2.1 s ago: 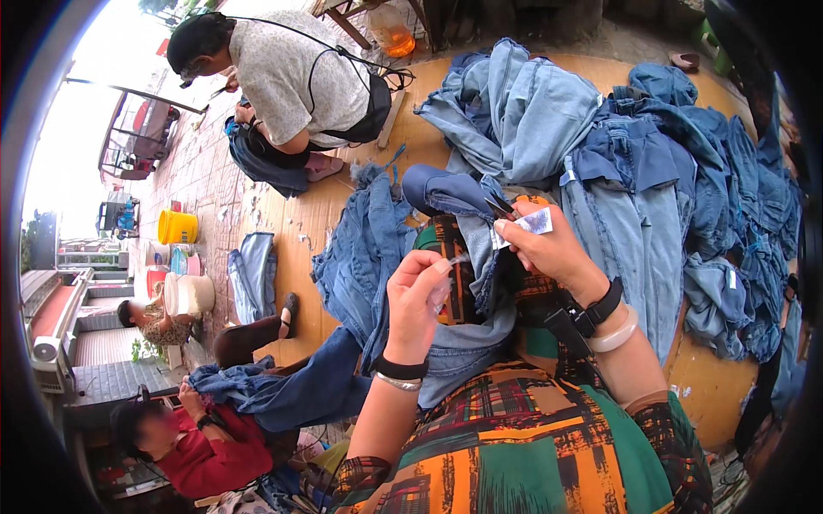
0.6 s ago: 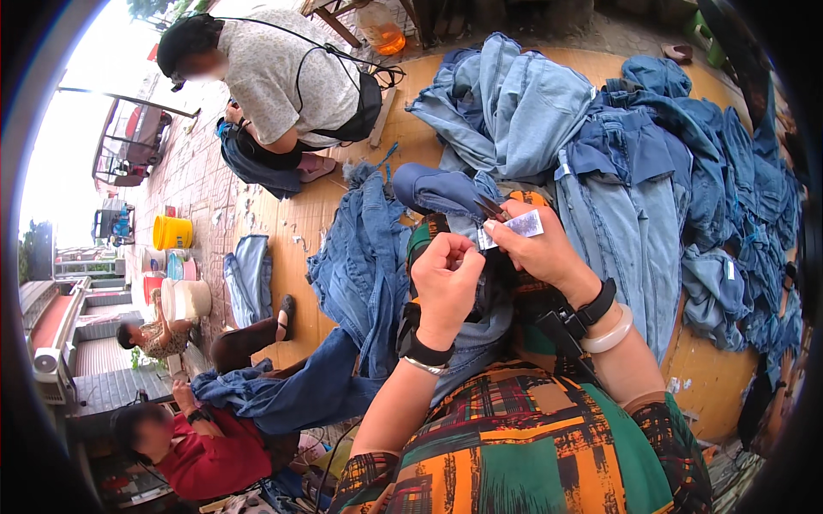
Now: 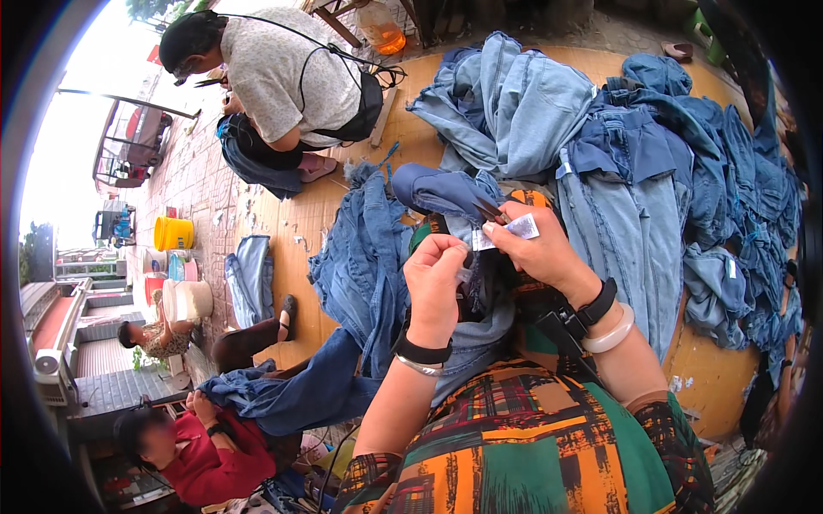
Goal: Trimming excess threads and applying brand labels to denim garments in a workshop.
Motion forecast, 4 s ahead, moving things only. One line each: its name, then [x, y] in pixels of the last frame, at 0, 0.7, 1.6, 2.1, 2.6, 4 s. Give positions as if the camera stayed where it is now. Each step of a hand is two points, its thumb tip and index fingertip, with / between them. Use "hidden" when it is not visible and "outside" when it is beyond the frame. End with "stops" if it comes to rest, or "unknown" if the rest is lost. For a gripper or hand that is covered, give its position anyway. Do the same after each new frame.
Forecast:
black thread snips: [492, 213] [497, 210] [497, 211] [499, 211] [499, 212] [497, 243]
white printed garment label: [509, 231] [505, 232] [505, 233] [506, 233] [503, 235] [443, 265]
left hand: [462, 246]/[460, 245] [393, 224]/[397, 228] [387, 319]/[385, 318] [463, 252]/[462, 240] stops
right hand: [490, 228]/[510, 242] [491, 225]/[497, 234] [491, 227]/[492, 229] [494, 228]/[495, 229] [492, 228]/[495, 230] [478, 251]/[487, 249]

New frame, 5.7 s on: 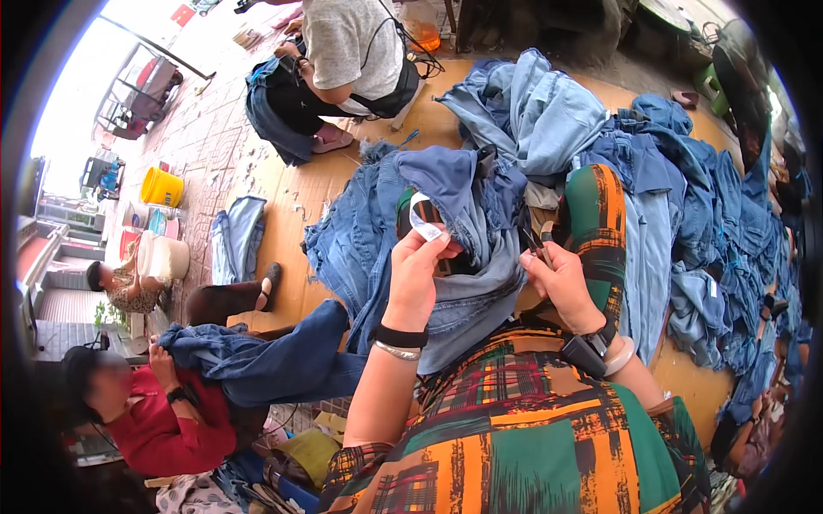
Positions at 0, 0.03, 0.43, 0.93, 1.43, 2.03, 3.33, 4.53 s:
blue jeans with navy waistband and black pockets: [473, 251] [473, 251] [450, 238] [415, 244] [434, 244] [453, 233] stops
black thread snips: [540, 249] [540, 250] [547, 244] [548, 242] [545, 230] [461, 218] [439, 212] [426, 217]
white printed garment label: [423, 224] [422, 224] [372, 226] hidden hidden hidden hidden hidden
left hand: [445, 235]/[448, 228] [442, 234]/[445, 227] [387, 222]/[390, 215] [319, 283]/[328, 258] [372, 277]/[372, 285] [403, 233]/[393, 234] [392, 232]/[393, 233] [391, 229]/[391, 232]
right hand: [526, 257]/[528, 263] [525, 258]/[527, 264] [534, 256]/[535, 260] [538, 255]/[535, 254] [542, 239]/[535, 245] [450, 232]/[452, 228] [437, 217]/[444, 226] [424, 230]/[427, 214]

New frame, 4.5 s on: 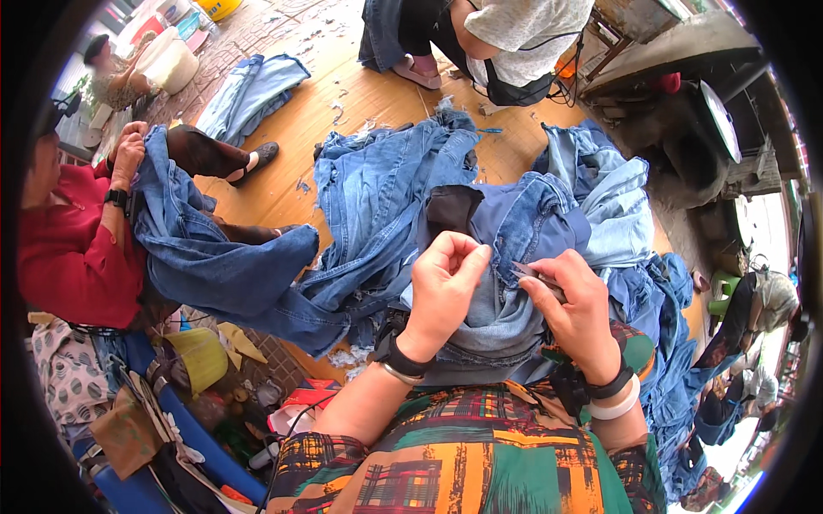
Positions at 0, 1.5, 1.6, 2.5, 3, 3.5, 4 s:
black thread snips: [536, 275] [503, 262] [503, 262] [530, 276] [506, 271] [503, 267] [559, 267]
left hand: [486, 249]/[481, 251] [491, 250]/[488, 249] [491, 250]/[488, 249] [488, 257]/[486, 261] [486, 257]/[484, 260] [494, 260]/[491, 260] [408, 233]/[409, 239]
right hand: [527, 286]/[537, 271] [505, 273]/[524, 271] [504, 272]/[524, 271] [519, 284]/[535, 266] [508, 286]/[522, 266] [506, 283]/[521, 276] [536, 271]/[557, 254]

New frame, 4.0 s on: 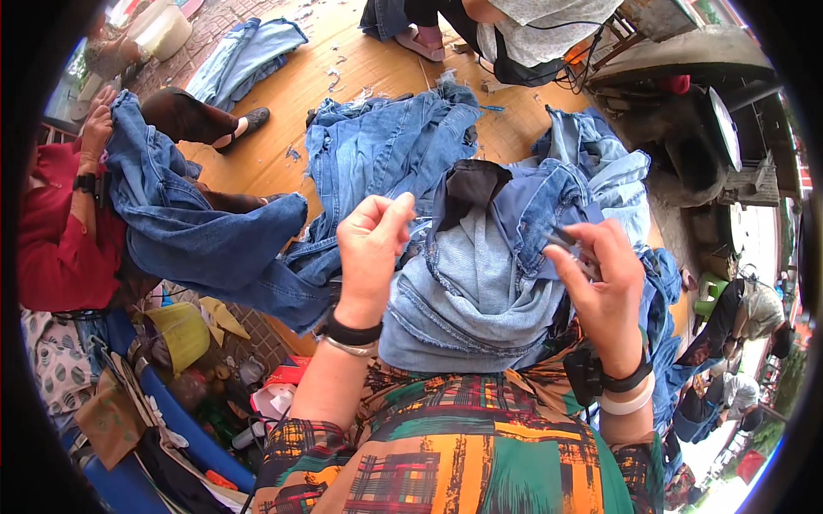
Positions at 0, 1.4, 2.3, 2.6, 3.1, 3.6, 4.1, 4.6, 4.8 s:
blue jeans with navy waistband and black pockets: [491, 260] [518, 257] [531, 260] [545, 261] [552, 262] [550, 259] [538, 261] [531, 275] [520, 277]
black thread snips: [574, 252] [542, 272] [566, 258] [577, 259] [529, 308] [527, 300] [523, 300] [562, 301] [566, 245]
left hand: [412, 205]/[412, 211] [506, 240]/[532, 208] [519, 284]/[521, 280] [529, 302]/[532, 300] [514, 301]/[516, 300] [501, 305]/[504, 306] [483, 302]/[485, 303] [343, 319]/[342, 308] [365, 285]/[361, 268]
right hand: [549, 255]/[572, 239] [528, 267]/[541, 257] [558, 271]/[561, 275] [573, 267]/[556, 278] [543, 300]/[515, 332] [541, 291]/[515, 324] [534, 296]/[515, 325] [546, 302]/[540, 297] [536, 246]/[554, 219]

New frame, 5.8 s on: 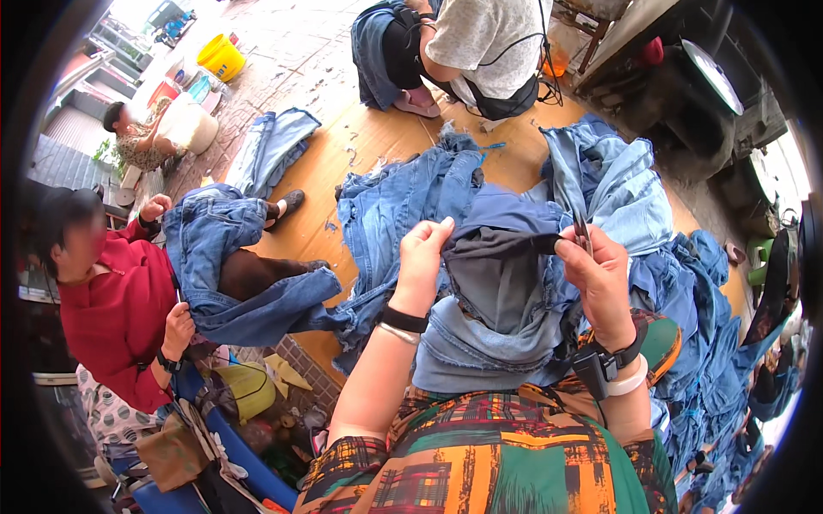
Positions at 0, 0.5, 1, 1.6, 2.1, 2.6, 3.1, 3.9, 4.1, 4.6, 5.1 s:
blue jeans with navy waistband and black pockets: [499, 285] [505, 272] [495, 271] [490, 279] [459, 289] [474, 284] [494, 279] [473, 276] [481, 277] [493, 265] [489, 259]
black thread snips: [581, 231] [591, 208] [516, 242] [563, 226] [596, 289] [575, 300] [579, 291] [577, 313] [576, 311] [564, 299] [547, 283]
left hand: [444, 223]/[450, 223] [462, 217]/[466, 215] [441, 222]/[447, 220] [385, 227]/[405, 216] [334, 242]/[348, 236] [331, 239]/[345, 236] [496, 275]/[503, 272] [455, 261]/[446, 249] [480, 265]/[468, 260] [517, 308]/[534, 284] [523, 321]/[532, 302]
right hand: [564, 245]/[562, 241] [564, 214]/[561, 215] [503, 256]/[515, 232] [544, 221]/[547, 226] [582, 286]/[581, 289] [559, 302]/[563, 303] [581, 284]/[581, 296] [577, 309]/[575, 323] [576, 310]/[573, 323] [576, 318]/[575, 330] [529, 281]/[541, 272]

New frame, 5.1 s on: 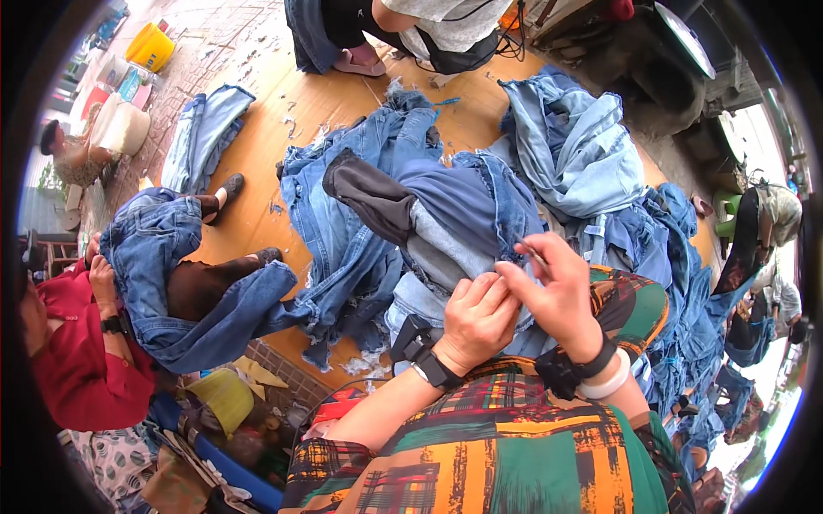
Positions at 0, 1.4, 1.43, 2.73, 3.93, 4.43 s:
blue jeans with navy waistband and black pockets: [463, 238] [465, 233] [465, 232] [469, 231] [478, 247] [479, 247]
black thread snips: [535, 261] [543, 223] [543, 223] [532, 259] [564, 272] [557, 276]
left hand: [508, 302]/[518, 282] [497, 270]/[495, 268] [496, 271]/[494, 269] [483, 297]/[477, 293] [482, 248]/[458, 252] [452, 211]/[455, 241]
right hand: [514, 260]/[526, 249] [535, 237]/[544, 252] [534, 237]/[542, 253] [517, 272]/[522, 279] [553, 274]/[548, 287] [550, 273]/[544, 287]

